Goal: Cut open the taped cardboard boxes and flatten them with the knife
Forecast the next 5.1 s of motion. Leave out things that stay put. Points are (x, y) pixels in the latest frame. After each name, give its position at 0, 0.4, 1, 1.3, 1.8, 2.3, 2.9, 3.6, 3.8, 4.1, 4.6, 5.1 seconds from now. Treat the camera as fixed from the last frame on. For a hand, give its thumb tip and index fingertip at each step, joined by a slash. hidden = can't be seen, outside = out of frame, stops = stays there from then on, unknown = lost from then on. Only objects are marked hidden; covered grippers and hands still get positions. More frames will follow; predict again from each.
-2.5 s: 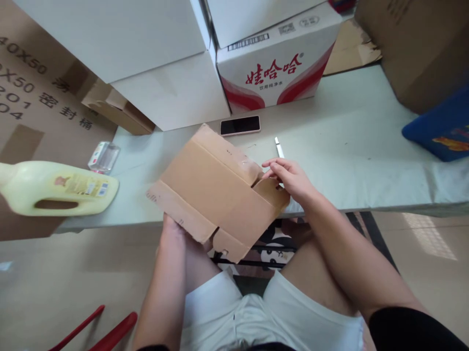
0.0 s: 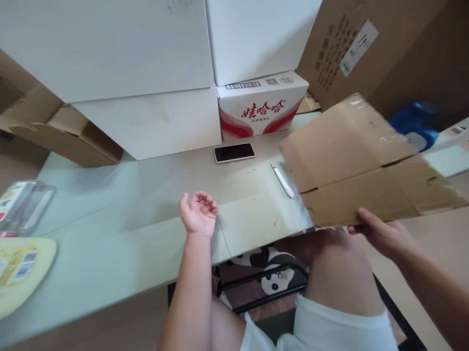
brown cardboard box: (359, 166) (358, 107) (309, 105) stops
brown cardboard box: (70, 135) (70, 135) (70, 135) (70, 135) (94, 162) (126, 198) (223, 202) (236, 200) (205, 201) (212, 173) (236, 185) (223, 202)
left hand: (187, 191)/(201, 198) (189, 189)/(198, 199) (175, 196)/(186, 202) (146, 212)/(159, 216) (120, 228)/(125, 230) (58, 272)/(70, 262) (138, 224)/(168, 202) (190, 197)/(197, 187) (160, 203)/(165, 193) (185, 196)/(192, 197) (200, 197)/(186, 186) (200, 205)/(194, 191)
right hand: (352, 210)/(353, 215) (340, 143)/(341, 142) (294, 169)/(289, 160) (229, 174)/(223, 167) unknown

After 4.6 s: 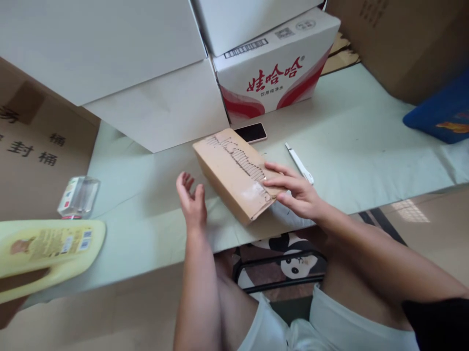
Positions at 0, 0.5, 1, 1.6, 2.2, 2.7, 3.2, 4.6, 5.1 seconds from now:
brown cardboard box: (238, 174) (227, 192) (232, 181) stops
white utility knife: (300, 164) (300, 164) (302, 153) (323, 222) (304, 223) (305, 222) (302, 222) (302, 218) (310, 222)
left hand: (204, 187)/(191, 176) (203, 195)/(196, 181) (203, 189)/(198, 176) (261, 215)/(259, 193) stops
right hand: (273, 199)/(261, 188) (291, 166)/(290, 165) (300, 171)/(292, 160) (319, 227)/(304, 222) (290, 227)/(286, 229) (285, 226)/(282, 232) (281, 221)/(276, 229) (283, 212)/(279, 219) (289, 217)/(287, 223)

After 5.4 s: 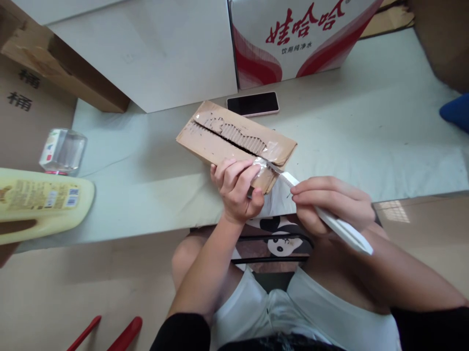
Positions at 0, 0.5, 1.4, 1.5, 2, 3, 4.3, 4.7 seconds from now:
brown cardboard box: (236, 143) (233, 143) (204, 133) (202, 133) (203, 144) (222, 144) (206, 151) (219, 178)
white utility knife: (322, 211) (331, 150) (304, 146) stops
left hand: (259, 189)/(261, 168) (246, 187)/(253, 170) (221, 174)/(210, 166) (222, 173)/(212, 167) (206, 177)/(205, 160) (177, 173)/(180, 169) (147, 158)/(162, 153) unknown
right hand: (294, 201)/(292, 206) (308, 160)/(307, 156) (266, 168)/(261, 156) (265, 168)/(261, 156) (267, 166)/(263, 148) (271, 163)/(272, 157) (284, 156)/(284, 138) (284, 154)/(264, 165)

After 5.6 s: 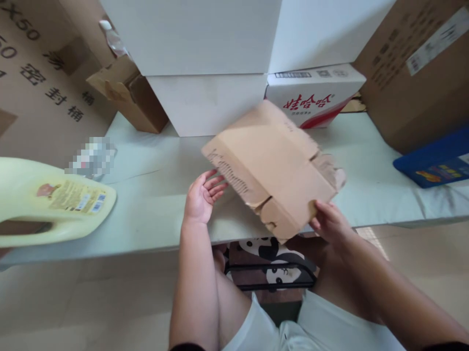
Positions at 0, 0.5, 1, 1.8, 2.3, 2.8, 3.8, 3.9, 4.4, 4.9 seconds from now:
brown cardboard box: (273, 168) (429, 122) (367, 94) (367, 94) (367, 94) (367, 94) (367, 94) (367, 94) (367, 94) (360, 97)
brown cardboard box: (130, 96) (130, 96) (130, 96) (134, 99) (184, 139) (240, 184) (275, 183) (274, 182) (265, 194) (263, 189)
left hand: (205, 174)/(212, 173) (208, 170)/(216, 168) (203, 167)/(211, 166) (151, 188)/(165, 181) (134, 201)/(144, 197) (152, 187)/(163, 176) (238, 166)/(245, 159) (237, 167)/(244, 160) (232, 167)/(238, 161) (233, 165)/(238, 159)
right hand: (316, 199)/(315, 208) (418, 155)/(421, 159) (328, 149)/(330, 148) (143, 135)/(130, 107) unknown

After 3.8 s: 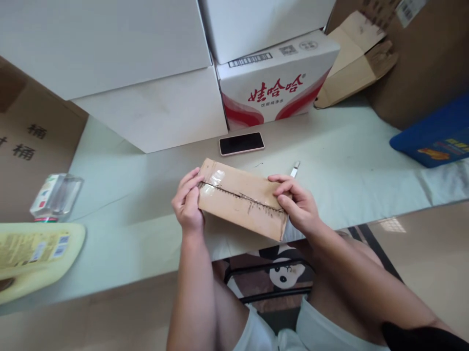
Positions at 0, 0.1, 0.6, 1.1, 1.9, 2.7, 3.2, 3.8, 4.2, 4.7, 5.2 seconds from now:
brown cardboard box: (355, 62) (355, 62) (355, 62) (342, 70) (340, 84) stops
brown cardboard box: (243, 200) (244, 199) (240, 201) (242, 189) (200, 178) (242, 189) (226, 210) (223, 203) (227, 193) stops
white utility knife: (295, 171) (295, 171) (295, 171) (295, 171) (295, 171) (295, 171) (295, 171) (290, 181) (280, 172) (317, 183) (294, 240)
left hand: (195, 188)/(202, 179) (194, 190)/(201, 180) (188, 192)/(195, 183) (189, 189)/(194, 181) (161, 198)/(162, 191) (230, 207)/(231, 209) (194, 195)/(179, 177) (186, 193)/(177, 183) stops
right hand: (276, 196)/(274, 198) (287, 188)/(281, 187) (344, 105)/(346, 97) (317, 91)/(317, 91) (271, 187)/(263, 174) (280, 203)/(270, 186) (267, 222)/(256, 209) (279, 188)/(280, 180) (279, 184)/(279, 178) (297, 218)/(309, 185) (288, 250)/(271, 240)

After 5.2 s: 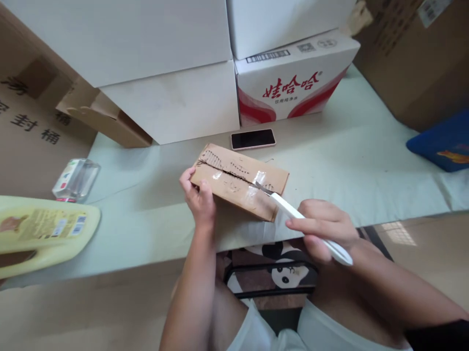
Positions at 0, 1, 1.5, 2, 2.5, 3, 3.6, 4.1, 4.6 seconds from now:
brown cardboard box: (239, 181) (238, 181) (224, 187) (234, 187) (239, 173) (248, 169) (248, 180) (246, 200) (229, 183)
white utility knife: (309, 226) (288, 178) (284, 169) (286, 162) hidden hidden hidden hidden hidden
left hand: (203, 180)/(194, 170) (202, 180)/(193, 170) (178, 182)/(175, 173) unknown

